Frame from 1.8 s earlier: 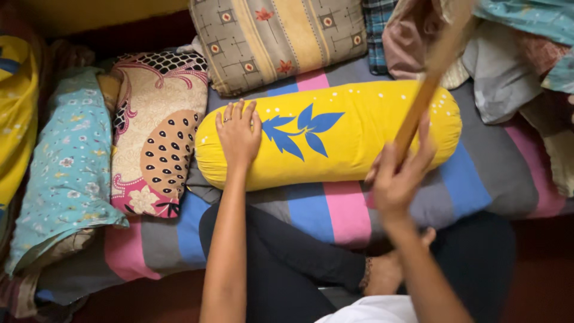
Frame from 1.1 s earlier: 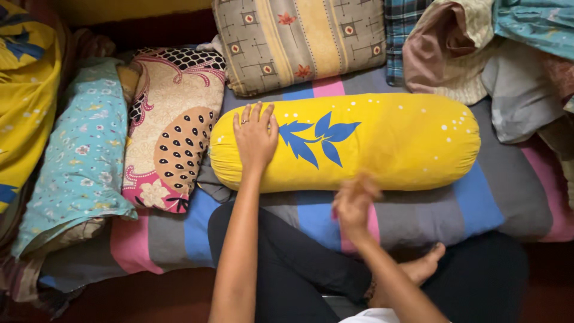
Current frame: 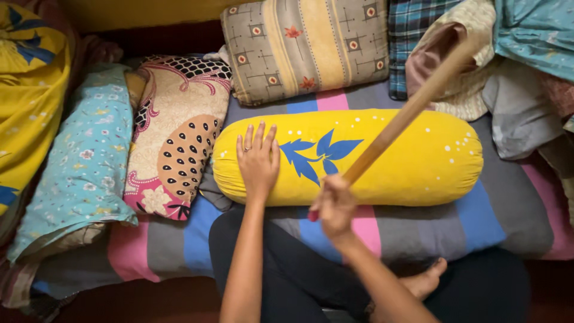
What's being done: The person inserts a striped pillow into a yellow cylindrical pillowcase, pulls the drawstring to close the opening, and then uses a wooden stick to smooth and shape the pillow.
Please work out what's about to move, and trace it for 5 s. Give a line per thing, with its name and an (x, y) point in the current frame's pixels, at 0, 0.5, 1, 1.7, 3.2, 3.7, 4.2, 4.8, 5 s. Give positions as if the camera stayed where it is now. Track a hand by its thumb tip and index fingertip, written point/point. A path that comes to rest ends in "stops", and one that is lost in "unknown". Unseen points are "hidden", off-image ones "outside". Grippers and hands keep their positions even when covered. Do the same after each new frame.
wooden stick with pink tip: (395, 128) (335, 104) (287, 99) (282, 152) (164, 166) (166, 148) (253, 108) (291, 111) (296, 155)
left hand: (275, 142)/(273, 126) (267, 144)/(262, 129) (240, 145)/(228, 134) (221, 153)/(222, 143) (205, 163)/(214, 153) (209, 162)/(204, 156) (241, 148)/(226, 135) (242, 147)/(235, 136) (260, 149)/(250, 133)
right hand: (327, 185)/(321, 181) (318, 178)/(312, 175) (304, 180)/(295, 177) (276, 195)/(271, 191) (257, 229)/(239, 201) (254, 218)/(242, 188) (293, 194)/(291, 156) (297, 190)/(303, 163) (300, 197)/(305, 170)

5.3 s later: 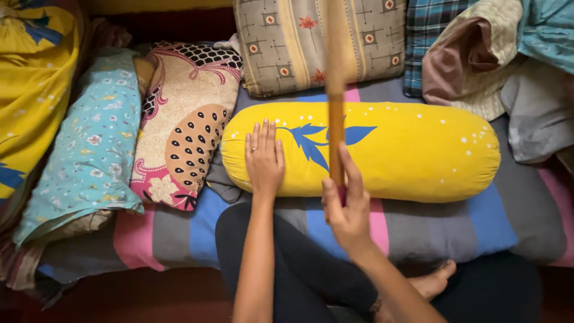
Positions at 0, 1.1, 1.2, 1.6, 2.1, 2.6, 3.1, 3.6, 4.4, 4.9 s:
yellow bolster pillow with blue leaf print: (361, 151) (360, 148) (361, 149) (360, 149) (358, 149) (361, 151) (351, 154) (354, 152) (348, 152) (345, 155)
wooden stick with pink tip: (335, 100) (315, 101) (305, 144) (332, 102) (374, 109) (388, 111) (365, 98) (386, 95) (388, 144) (399, 155)
left hand: (279, 143)/(273, 122) (279, 142)/(272, 124) (280, 142)/(275, 125) (276, 141)/(272, 124) (272, 140)/(270, 124) (271, 141)/(269, 125) (325, 159)/(318, 133) (321, 156)/(319, 135) (361, 136)/(355, 113) (357, 139)/(355, 117)
right hand: (329, 186)/(345, 155) (316, 185)/(326, 165) (312, 187)/(314, 161) (330, 186)/(344, 163) (360, 199)/(379, 174) (369, 197)/(383, 171) (358, 185)/(382, 148) (388, 191)/(401, 159) (377, 182)/(391, 163) (399, 192)/(416, 175)

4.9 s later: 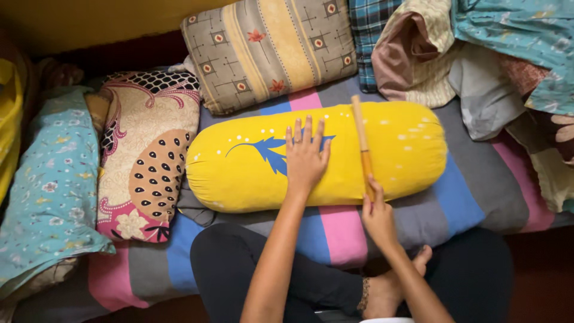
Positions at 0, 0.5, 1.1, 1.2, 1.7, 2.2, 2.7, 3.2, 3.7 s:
yellow bolster pillow with blue leaf print: (317, 157) (318, 156) (320, 154) (320, 155) (319, 154) (319, 153) (318, 152) (329, 156) (318, 146)
wooden stick with pink tip: (365, 151) (381, 147) (400, 142) (404, 144) (421, 138) (434, 136) (448, 142) (475, 114) (508, 87)
left hand: (326, 141)/(320, 119) (328, 143)/(321, 121) (326, 143)/(322, 121) (325, 142)/(321, 120) (325, 143)/(321, 121) (325, 145)/(321, 122) (325, 144)/(322, 121) (214, 127)/(198, 137) (160, 158)/(170, 152)
right hand: (372, 187)/(383, 168) (385, 187)/(389, 164) (402, 179)/(412, 160) (407, 186)/(411, 167) (421, 176)/(431, 155) (429, 177)/(441, 157) (433, 182)/(446, 167) (456, 135)/(452, 131) (455, 142)/(458, 127)

